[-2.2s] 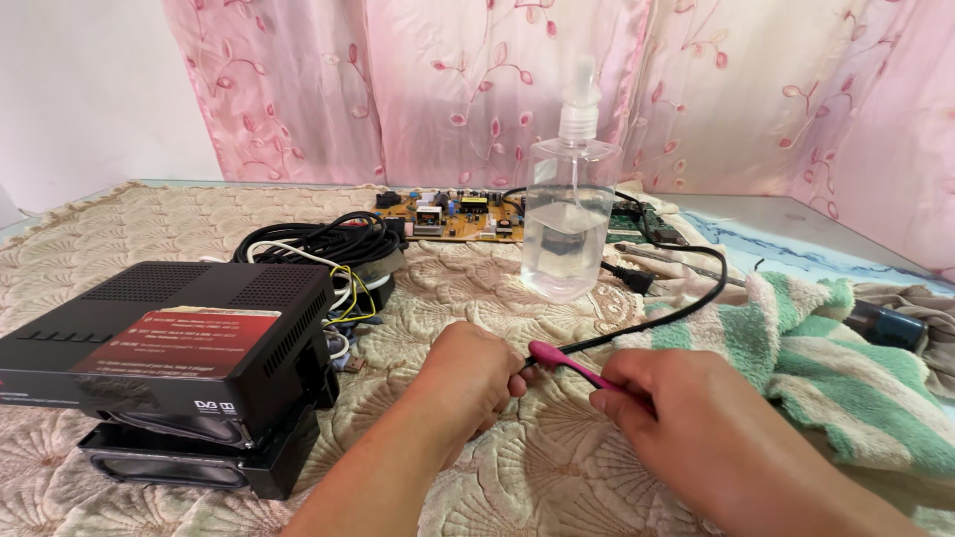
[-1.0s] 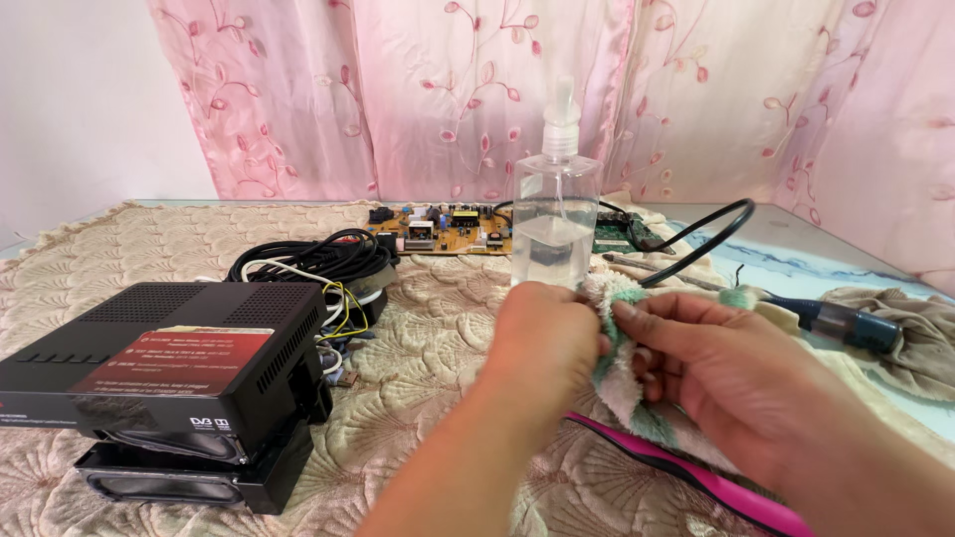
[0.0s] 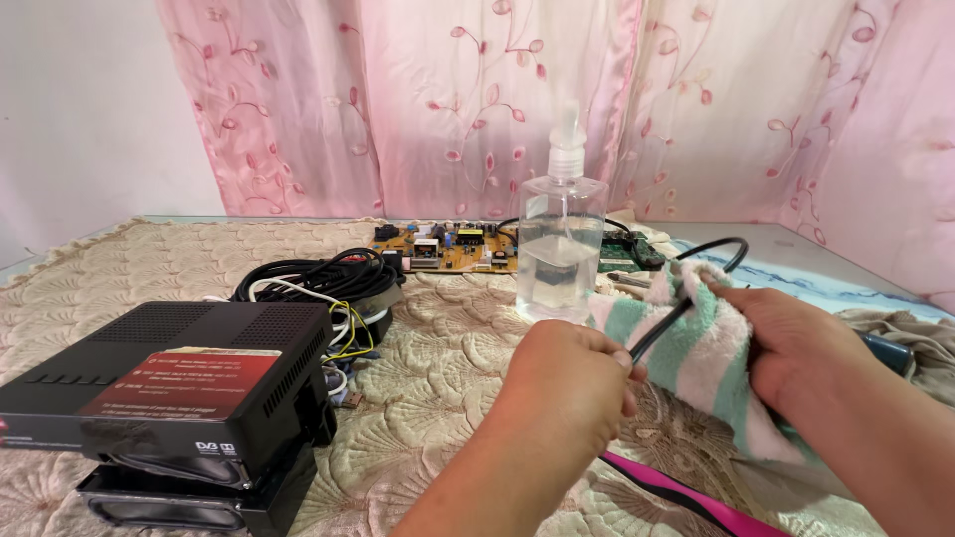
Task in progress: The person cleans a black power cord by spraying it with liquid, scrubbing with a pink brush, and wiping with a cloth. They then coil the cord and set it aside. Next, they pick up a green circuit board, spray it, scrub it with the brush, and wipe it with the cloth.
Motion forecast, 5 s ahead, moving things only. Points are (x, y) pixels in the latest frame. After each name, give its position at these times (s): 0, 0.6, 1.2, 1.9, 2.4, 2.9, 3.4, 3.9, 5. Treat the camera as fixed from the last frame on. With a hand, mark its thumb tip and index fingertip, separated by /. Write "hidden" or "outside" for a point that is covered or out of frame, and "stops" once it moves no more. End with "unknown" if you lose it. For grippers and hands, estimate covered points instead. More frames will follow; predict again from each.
black power cord: (679, 310) (696, 254) (732, 251) (709, 258) (716, 250) (718, 266) (730, 249) (726, 261) (760, 247)
green and white striped towel: (701, 351) (660, 376) (690, 358) (671, 399) (694, 366) (668, 387) (679, 376) (679, 379) (698, 375)
left hand: (622, 361)/(641, 385) (619, 348)/(631, 375) (620, 339)/(620, 367) (620, 353)/(627, 387) (583, 423)/(613, 434) (607, 362)/(629, 384) (621, 358)/(642, 380) (606, 388)/(631, 393) (637, 366)/(626, 389)
right hand: (706, 278)/(684, 279) (654, 310)/(634, 316) (707, 281)/(673, 282) (649, 311)/(635, 324) (691, 273)/(682, 279) (670, 297)/(639, 317) (672, 289)/(654, 299) (686, 287)/(650, 304) (699, 269)/(665, 278)

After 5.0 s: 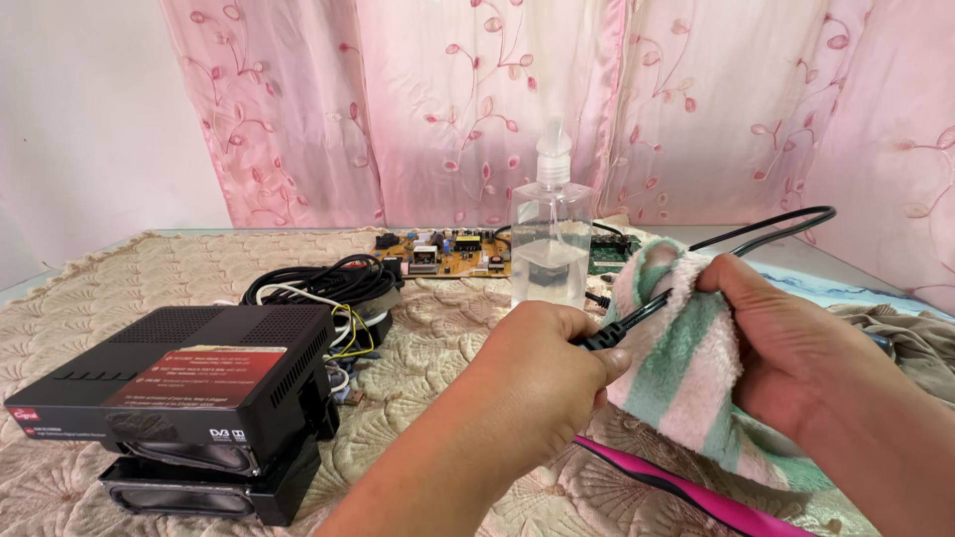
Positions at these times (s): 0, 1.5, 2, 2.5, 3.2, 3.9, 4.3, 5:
black power cord: (746, 246) (670, 221) (669, 196) (657, 183) (652, 173) (659, 169) (654, 173) (671, 192)
green and white striped towel: (686, 365) (721, 401) (952, 326) (874, 365) stops
thin black twist tie: (736, 289) (736, 289) (736, 289) (736, 289) (736, 289) (736, 289) (728, 302) (681, 364)
left hand: (631, 360)/(621, 382) (588, 354)/(590, 386) (558, 338)/(563, 375) (557, 324)/(564, 355) (560, 306)/(571, 335) (550, 320)/(561, 346) (548, 329)/(559, 355) (561, 322)/(572, 338)
right hand: (690, 268)/(659, 278) (633, 356)/(645, 363) (872, 318)/(889, 317) (765, 279)/(770, 281) (716, 308)/(751, 312) (732, 281)/(745, 291) (726, 300)/(749, 303) (659, 294)/(680, 258)

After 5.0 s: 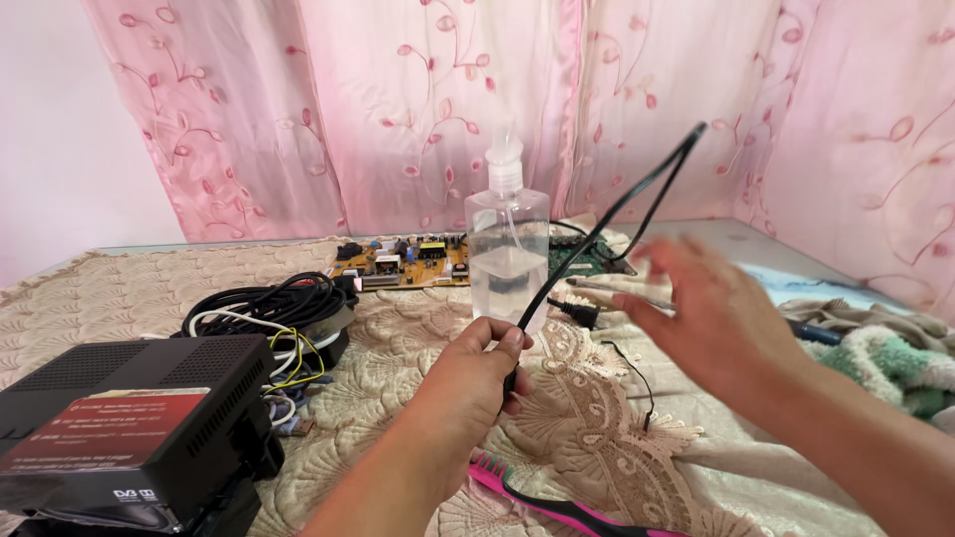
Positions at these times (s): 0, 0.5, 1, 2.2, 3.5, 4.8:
black power cord: (627, 197) (591, 186) (479, 202) (498, 307) (517, 234) (575, 266)
clear spray bottle: (509, 251) (509, 251) (509, 251) (475, 225) (455, 234) (455, 234)
left hand: (519, 337)/(532, 352) (536, 328)/(559, 321) (387, 232)/(433, 242) (429, 352)/(449, 351) (531, 193)/(513, 210) (585, 264)/(601, 299)
right hand: (620, 302)/(641, 264) (624, 188)/(611, 168) (572, 265)/(577, 261) (460, 259)/(496, 229) (602, 238)/(584, 297) (589, 199)/(569, 212)

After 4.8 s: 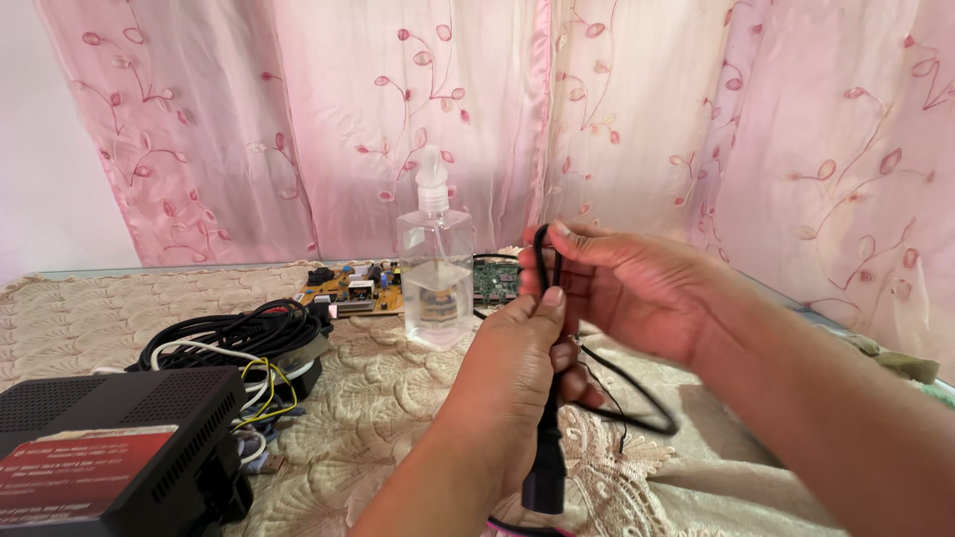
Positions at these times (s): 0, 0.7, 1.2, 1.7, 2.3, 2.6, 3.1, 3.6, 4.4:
black power cord: (546, 291) (493, 392) (552, 381) (569, 355) (562, 365) (530, 364) (463, 328) (504, 293) (506, 265)
left hand: (556, 289)/(572, 322) (463, 298)/(476, 328) (535, 318)/(542, 347) (541, 354)/(532, 370) (533, 367)/(542, 387) (491, 356)/(497, 379) (463, 306)/(468, 336) (494, 276)/(511, 321) (482, 260)/(493, 297)
right hand: (558, 227)/(540, 238) (623, 324)/(610, 317) (644, 254)/(622, 249) (610, 246)/(609, 232) (707, 188)/(706, 180) (705, 259)/(717, 250) (553, 371)/(562, 371) (554, 224)/(535, 234) (526, 187)/(485, 199)

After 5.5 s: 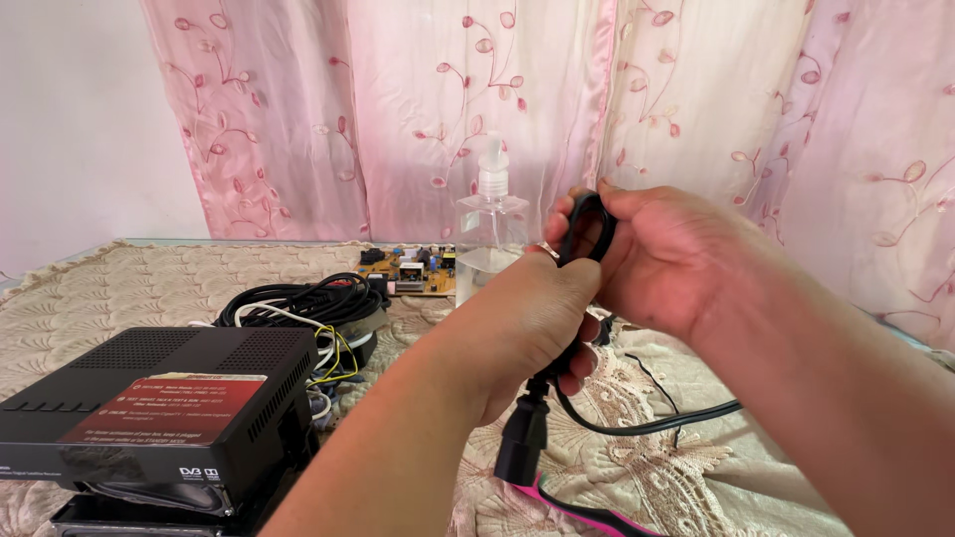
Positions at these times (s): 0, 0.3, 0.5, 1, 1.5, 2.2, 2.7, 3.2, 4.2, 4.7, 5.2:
black power cord: (579, 261) (570, 269) (544, 266) (532, 287) (587, 295) (559, 244) (579, 264) (568, 282) (428, 275) (491, 289) (522, 290)
left hand: (591, 278)/(585, 283) (589, 281)/(587, 302) (558, 261)/(568, 297) (550, 292)/(543, 321) (610, 306)/(597, 344) (581, 243)/(589, 267) (568, 244)/(589, 285) (567, 261)/(595, 300) (421, 248)/(439, 280) (473, 247)/(515, 298) (550, 314)/(532, 333)
right hand: (604, 184)/(582, 196) (601, 183)/(580, 201) (603, 236)/(565, 276) (636, 309)/(650, 300) (634, 213)/(628, 220) (592, 169)/(556, 193) (572, 165)/(537, 185) (589, 198)/(544, 210) (616, 327)/(618, 313) (497, 263)/(511, 234) (526, 228)/(525, 223)

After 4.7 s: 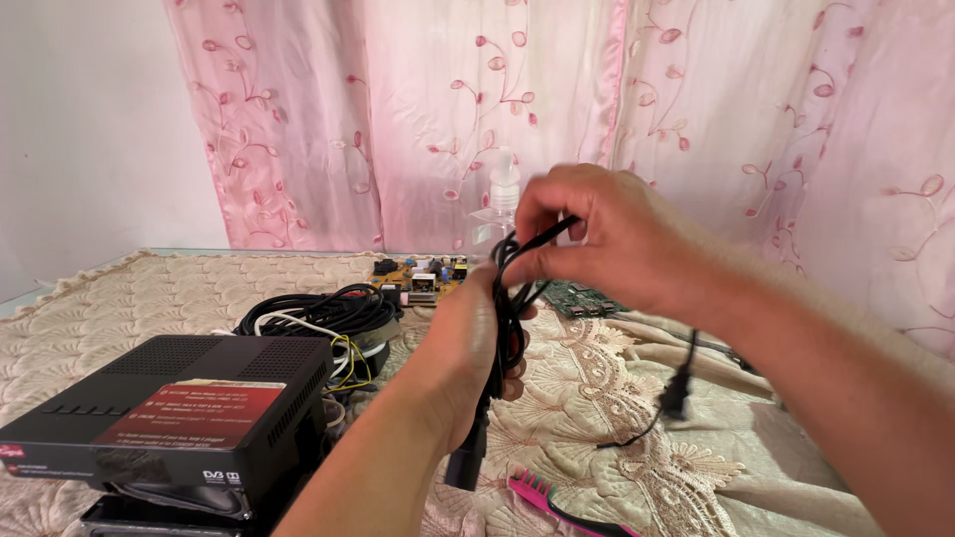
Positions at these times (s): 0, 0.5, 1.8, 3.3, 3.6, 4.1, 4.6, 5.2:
black power cord: (504, 306) (535, 307) (505, 274) (451, 249) (500, 277) (487, 302) (511, 290) (476, 279)
left hand: (488, 263)/(528, 315) (563, 332)/(546, 351) (482, 243)/(512, 283) (467, 246)/(467, 257) (523, 284)/(517, 306) (483, 278)/(506, 294) (519, 276)/(534, 300) (485, 251)/(499, 272)
right hand: (511, 281)/(525, 252) (540, 246)/(539, 241) (537, 214)/(525, 250) (579, 417)/(567, 418) (623, 285)/(635, 287) (631, 270)/(616, 305) (630, 254)/(607, 292) (644, 326)/(635, 352)

